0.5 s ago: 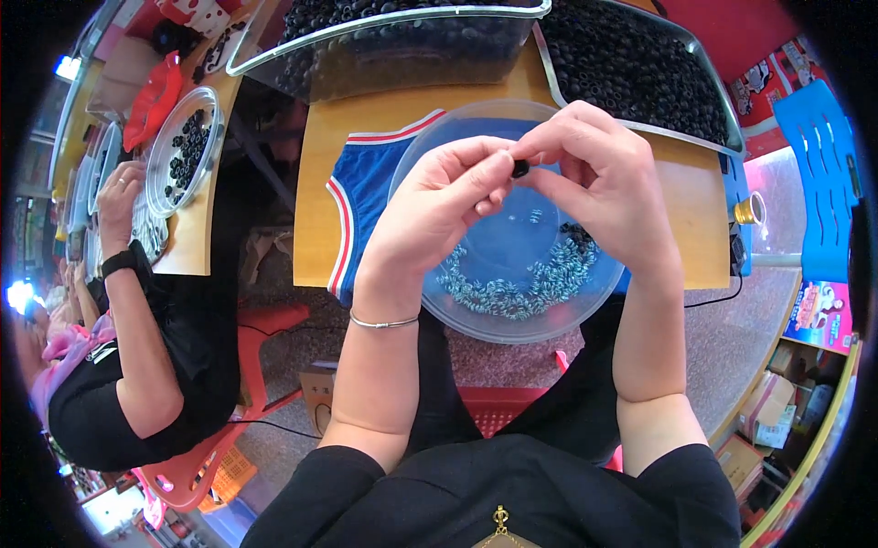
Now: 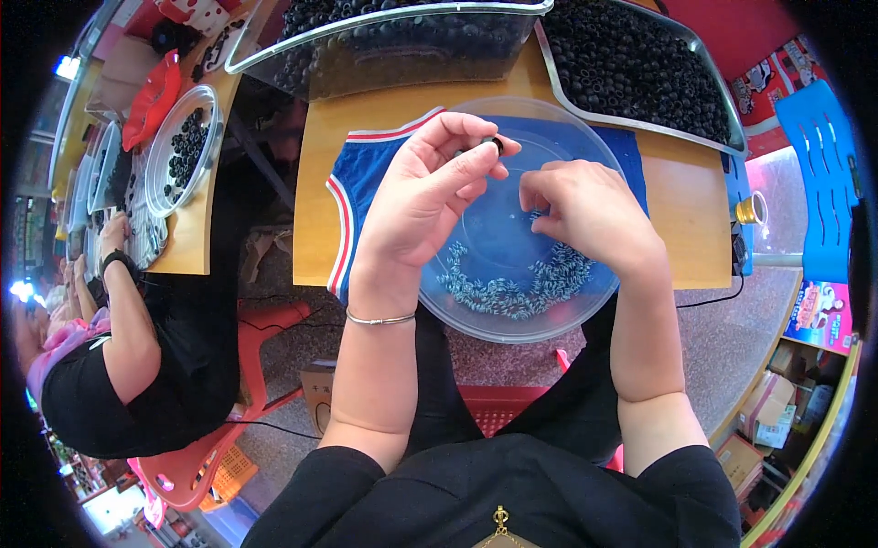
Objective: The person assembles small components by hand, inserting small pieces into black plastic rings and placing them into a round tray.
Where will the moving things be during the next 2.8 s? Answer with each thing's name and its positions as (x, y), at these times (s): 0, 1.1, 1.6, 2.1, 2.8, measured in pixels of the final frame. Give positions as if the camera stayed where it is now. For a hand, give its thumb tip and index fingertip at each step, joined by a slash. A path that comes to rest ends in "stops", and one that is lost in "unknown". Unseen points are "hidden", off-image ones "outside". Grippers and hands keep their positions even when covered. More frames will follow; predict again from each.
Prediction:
black plastic ring: (495, 145) (513, 154) (500, 144) (489, 146) (493, 139)
small silver metal insert: hidden (533, 150) (503, 142) stops
left hand: (489, 143)/(494, 126) (496, 151)/(510, 127) (483, 141)/(499, 117) (477, 131)/(490, 120) (475, 133)/(503, 103)
right hand: (550, 220)/(545, 203) (550, 154)/(528, 124) (581, 154)/(579, 142) (583, 170)/(581, 167) (581, 123)/(571, 108)

